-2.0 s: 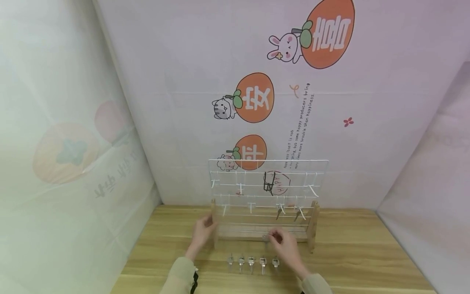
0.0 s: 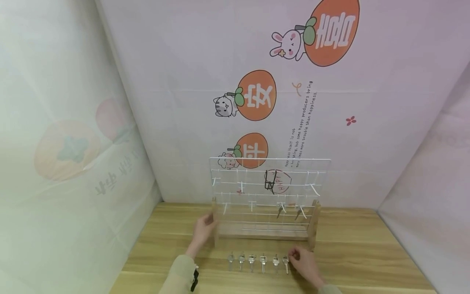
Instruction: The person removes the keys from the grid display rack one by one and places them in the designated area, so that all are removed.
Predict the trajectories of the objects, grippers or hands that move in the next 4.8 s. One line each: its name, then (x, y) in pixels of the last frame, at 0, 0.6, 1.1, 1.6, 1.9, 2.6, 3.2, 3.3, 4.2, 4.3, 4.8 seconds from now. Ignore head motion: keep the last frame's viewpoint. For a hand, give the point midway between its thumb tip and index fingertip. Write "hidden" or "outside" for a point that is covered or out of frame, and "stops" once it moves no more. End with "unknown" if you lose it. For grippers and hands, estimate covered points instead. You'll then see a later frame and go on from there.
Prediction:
right hand: (294, 258) (296, 260) (296, 257) (293, 248) (292, 240) (289, 219) (288, 210) (288, 210) (288, 212) stops

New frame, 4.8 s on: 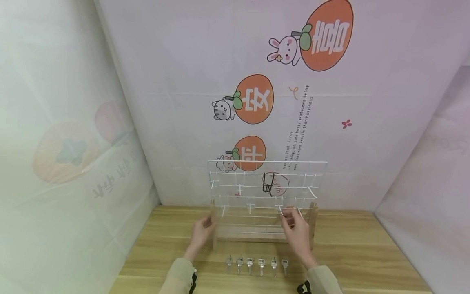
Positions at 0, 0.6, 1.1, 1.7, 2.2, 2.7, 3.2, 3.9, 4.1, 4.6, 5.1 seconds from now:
silver key: (279, 219) (279, 223) (280, 230) (288, 239) (292, 249) (297, 262) (297, 266) stops
right hand: (286, 216) (289, 219) (289, 225) (294, 237) (297, 245) (303, 256) (301, 259) (298, 260) (298, 261) (299, 261) (299, 257)

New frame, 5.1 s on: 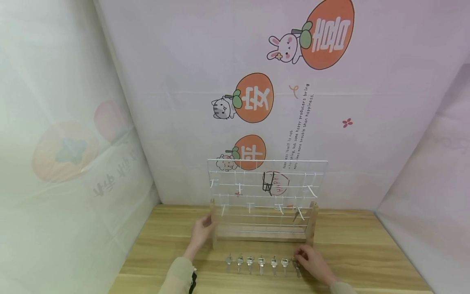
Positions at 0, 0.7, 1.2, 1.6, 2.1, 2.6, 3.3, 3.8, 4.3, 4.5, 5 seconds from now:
silver key: (296, 216) (296, 216) (296, 216) (296, 216) (296, 215) (296, 217) (298, 221) (298, 225) (299, 225) (299, 226) (303, 229)
right hand: (299, 256) (305, 239) (309, 223) (308, 217) (307, 216) (305, 215) (308, 219) (308, 221) (307, 222) (308, 222) (311, 225)

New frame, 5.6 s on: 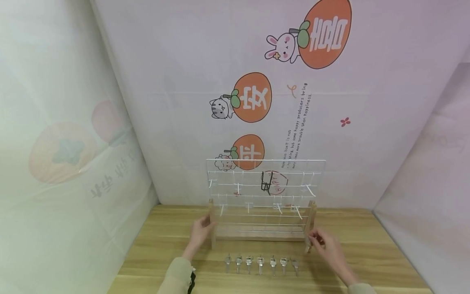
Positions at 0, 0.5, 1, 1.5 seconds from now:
silver key: (311, 245) (309, 256) (307, 263) (304, 266)
right hand: (314, 238) (313, 248) (309, 255) (306, 258)

